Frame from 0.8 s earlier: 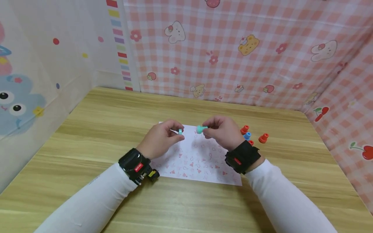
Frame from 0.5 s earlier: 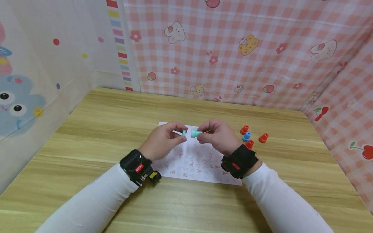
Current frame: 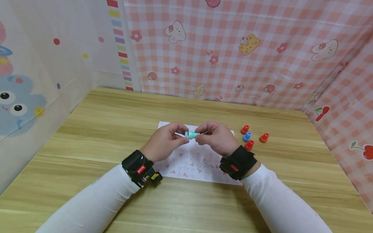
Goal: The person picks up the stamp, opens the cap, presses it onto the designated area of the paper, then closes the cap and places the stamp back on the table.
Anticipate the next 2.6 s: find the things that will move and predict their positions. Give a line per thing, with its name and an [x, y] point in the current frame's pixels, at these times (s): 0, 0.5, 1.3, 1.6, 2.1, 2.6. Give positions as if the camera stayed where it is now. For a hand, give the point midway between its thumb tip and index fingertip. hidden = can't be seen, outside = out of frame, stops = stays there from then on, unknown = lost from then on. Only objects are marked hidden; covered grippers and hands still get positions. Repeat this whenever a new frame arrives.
mint green stamp: [193, 135] [192, 137] [192, 139] [204, 130] [274, 129] [280, 146]
mint green stamp cap: [186, 135] [187, 137] [188, 138] [200, 131] [271, 131] [278, 148]
left hand: [188, 135] [189, 137] [191, 139] [191, 134] [172, 123] [156, 118]
right hand: [194, 135] [193, 137] [193, 138] [205, 130] [269, 124] [274, 141]

